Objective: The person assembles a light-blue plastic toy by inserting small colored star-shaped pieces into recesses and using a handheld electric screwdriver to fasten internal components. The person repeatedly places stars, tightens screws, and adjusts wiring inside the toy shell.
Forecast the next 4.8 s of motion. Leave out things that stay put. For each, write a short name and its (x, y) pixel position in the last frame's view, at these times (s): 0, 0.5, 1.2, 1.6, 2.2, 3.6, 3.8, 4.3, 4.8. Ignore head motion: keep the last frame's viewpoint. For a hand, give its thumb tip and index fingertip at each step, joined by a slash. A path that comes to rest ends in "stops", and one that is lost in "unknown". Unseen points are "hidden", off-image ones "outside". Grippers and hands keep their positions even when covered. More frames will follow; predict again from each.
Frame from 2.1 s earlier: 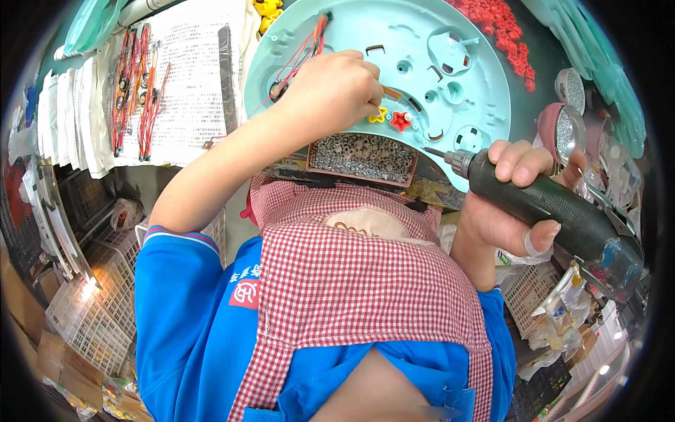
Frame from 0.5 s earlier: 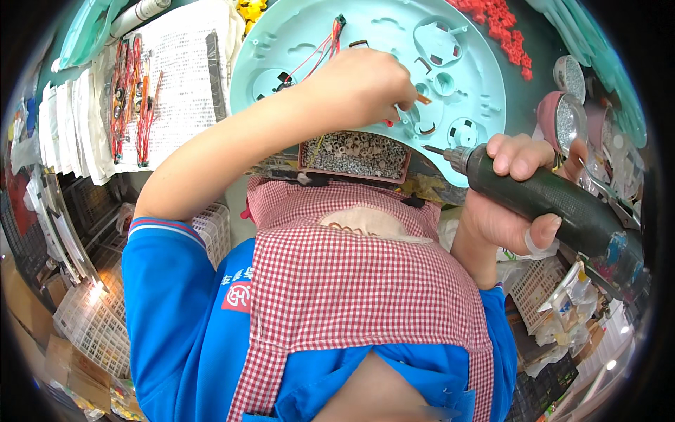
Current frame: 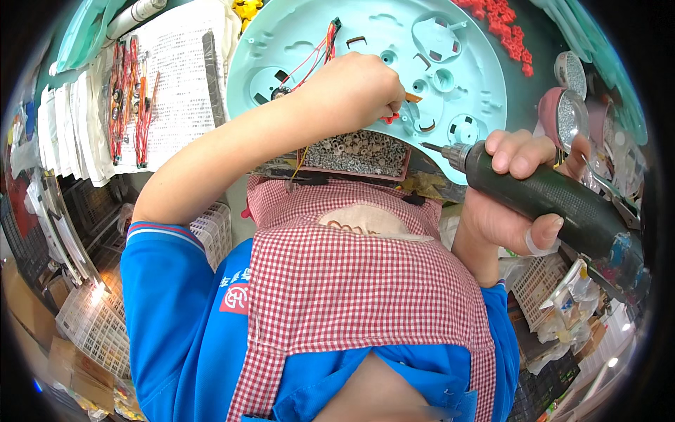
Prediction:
dark electric screwdriver: (548, 200) (546, 198) (547, 200) (545, 194) (548, 186) (530, 144) (524, 100) (521, 118) (518, 130)
wire harness with orange circuit board and speaker: (319, 58) (315, 59) (313, 57) (313, 57) (311, 73) (317, 75) (380, 113) (314, 65) (378, 110)
left hand: (379, 111)/(384, 106) (385, 104)/(385, 102) (387, 106)/(383, 101) (391, 102)/(387, 97) (398, 120)/(398, 111) (390, 117)/(387, 111) (362, 107)/(357, 99) (375, 114)/(379, 102) (357, 101)/(350, 94)
right hand: (552, 261)/(581, 132) (547, 258)/(575, 125) (552, 262)/(579, 127) (555, 257)/(582, 125) (558, 243)/(583, 118) (502, 164)/(517, 51) (475, 103)/(491, 24) (557, 198)/(537, 34) (487, 159)/(494, 31)

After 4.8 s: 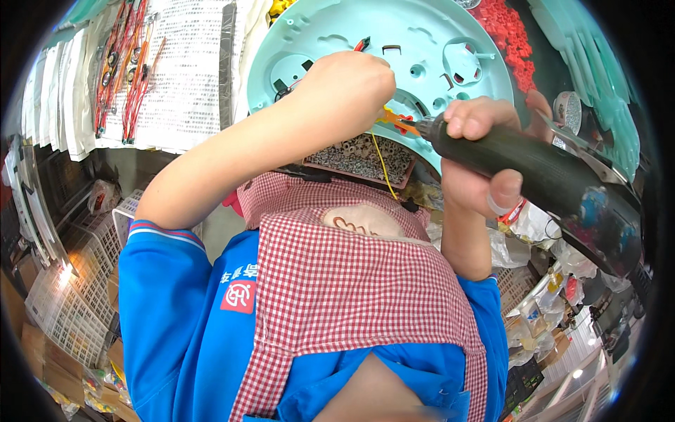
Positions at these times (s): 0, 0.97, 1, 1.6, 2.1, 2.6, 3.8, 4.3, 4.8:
dark electric screwdriver: (538, 172) (482, 215) (476, 214) (516, 222) (538, 227) (505, 153) (585, 154) (579, 183) (578, 184)
wire harness with orange circuit board and speaker: (392, 118) (351, 90) (351, 90) (351, 90) (351, 90) (359, 57) (411, 128) (406, 125) (414, 126)
left hand: (373, 106)/(367, 97) (334, 171)/(351, 160) (326, 178)/(345, 165) (372, 168)/(379, 157) (382, 164)/(388, 149) (354, 130)/(363, 103) (446, 108)/(455, 97) (445, 106)/(451, 97) (459, 111)/(463, 98)
right hand: (518, 195)/(531, 79) (445, 246)/(482, 133) (425, 234)/(463, 128) (520, 294)/(557, 149) (537, 311)/(584, 162) (456, 182)/(473, 58) (574, 134)/(585, 120) (577, 219)/(599, 145) (579, 223)/(599, 147)

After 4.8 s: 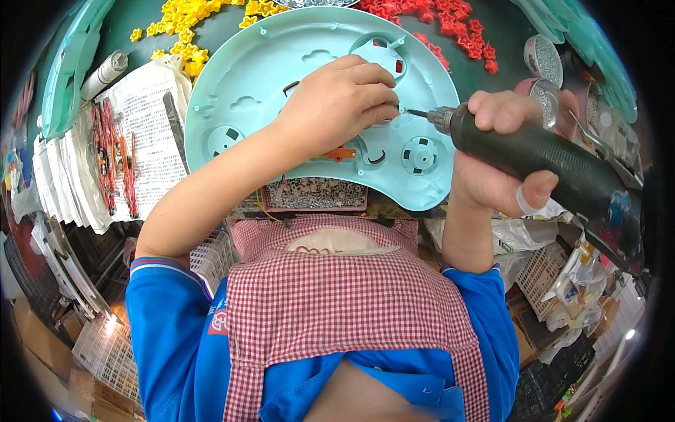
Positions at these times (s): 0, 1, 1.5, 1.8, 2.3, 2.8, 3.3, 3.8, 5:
dark electric screwdriver: (543, 158) (543, 164) (539, 166) (522, 160) (521, 175) (507, 166) (501, 133) (561, 156) (550, 130)
wire harness with orange circuit board and speaker: (337, 153) (308, 133) (308, 133) (308, 133) (308, 133) (308, 133) (308, 133) (300, 141) (319, 118)
left hand: (390, 116)/(389, 100) (363, 49)/(362, 44) outside (384, 75)/(386, 60) (387, 126)/(386, 110) (381, 124)/(388, 99) (346, 120)/(342, 112) (267, 146)/(263, 144) (319, 98)/(326, 96)
right hand: (553, 214)/(565, 91) (548, 219)/(566, 91) (522, 194)/(539, 69) (481, 174)/(501, 70) (531, 251)/(554, 83) (529, 237)/(541, 71) (442, 149)/(464, 28) (542, 133)/(551, 123) (315, 88)/(304, 62)

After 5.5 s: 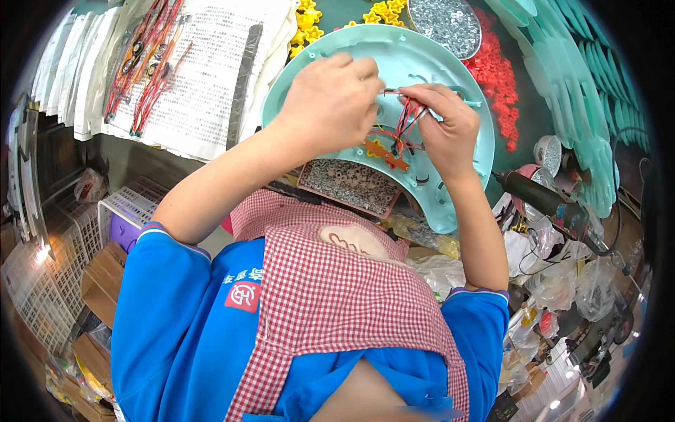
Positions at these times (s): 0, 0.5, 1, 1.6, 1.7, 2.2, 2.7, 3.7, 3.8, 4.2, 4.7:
light-blue plastic toy shell: (390, 84) (390, 84) (387, 96) (388, 98) (388, 97) (393, 102) (392, 102) hidden hidden hidden hidden
light-blue plastic toy shell: hidden hidden hidden hidden hidden hidden hidden outside outside outside (390, 107)
wire harness with orange circuit board and speaker: (403, 124) (391, 134) (398, 138) (398, 138) (398, 137) (398, 139) (398, 140) hidden hidden hidden hidden
left hand: (382, 100)/(380, 92) (365, 158)/(366, 104) (372, 166)/(378, 110) (372, 167)/(381, 110) (372, 166)/(382, 108) (372, 166)/(386, 107) (360, 162)/(373, 113) unknown
right hand: (411, 106)/(401, 90) (396, 119)/(387, 111) (425, 120)/(416, 107) (419, 122)/(408, 108) (419, 126)/(409, 107) (438, 148)/(433, 135) (435, 152)/(429, 131) (505, 43)/(504, 34) (518, 13)/(520, 2) outside (403, 210)/(411, 202)

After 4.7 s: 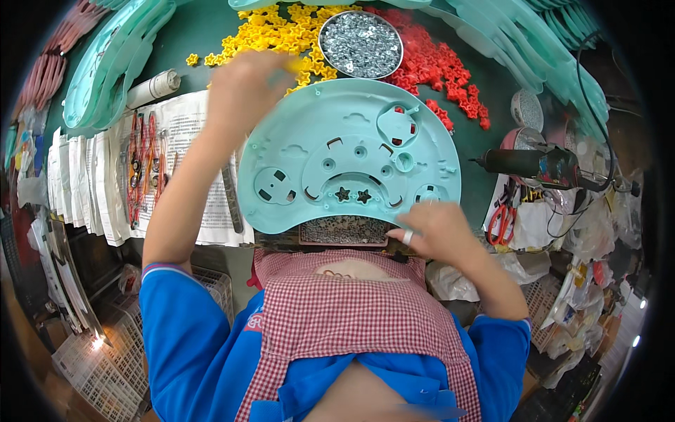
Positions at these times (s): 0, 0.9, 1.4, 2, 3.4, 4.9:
light-blue plastic toy shell: (350, 148) (334, 154) stops
yellow plastic star: (292, 65) (343, 198) stops
red plastic star: hidden (403, 129) (365, 197) stops
left hand: (295, 76)/(290, 66) (337, 194)/(345, 190) (348, 233)/(349, 229) (336, 235)/(335, 235) (342, 187)/(341, 179) (49, 132)/(72, 78)
right hand: (397, 232)/(403, 222) (405, 136)/(398, 121) (375, 193)/(372, 190) (368, 232)/(369, 232) (376, 192)/(377, 189) (533, 157)/(530, 133)

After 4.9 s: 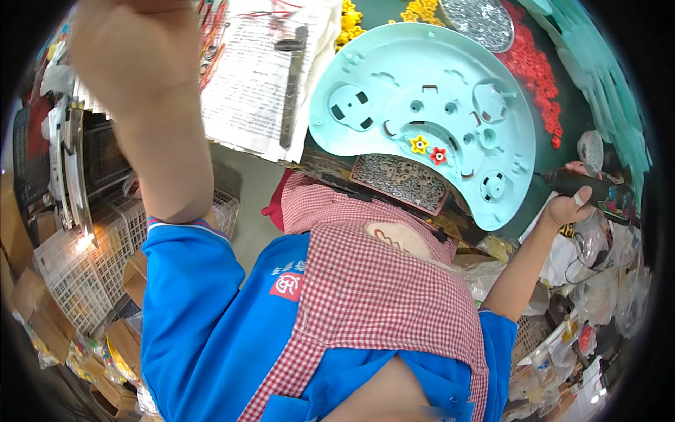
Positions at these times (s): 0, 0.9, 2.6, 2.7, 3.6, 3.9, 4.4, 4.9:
dark electric screwdriver: (591, 190) (509, 231) (546, 203) (545, 201) (540, 196) (553, 202) (548, 203) (529, 182)
wire harness with orange circuit board and speaker: (269, 15) (368, 97) (381, 78) (379, 79) (381, 88) (387, 92) (385, 91) (381, 90)
right hand: (590, 195)/(591, 174) (467, 239)/(503, 157) (491, 212)/(492, 140) (490, 211)/(493, 140) (491, 190)/(522, 106) (544, 249)/(562, 110) (550, 270)/(566, 122) (476, 196)/(498, 88)

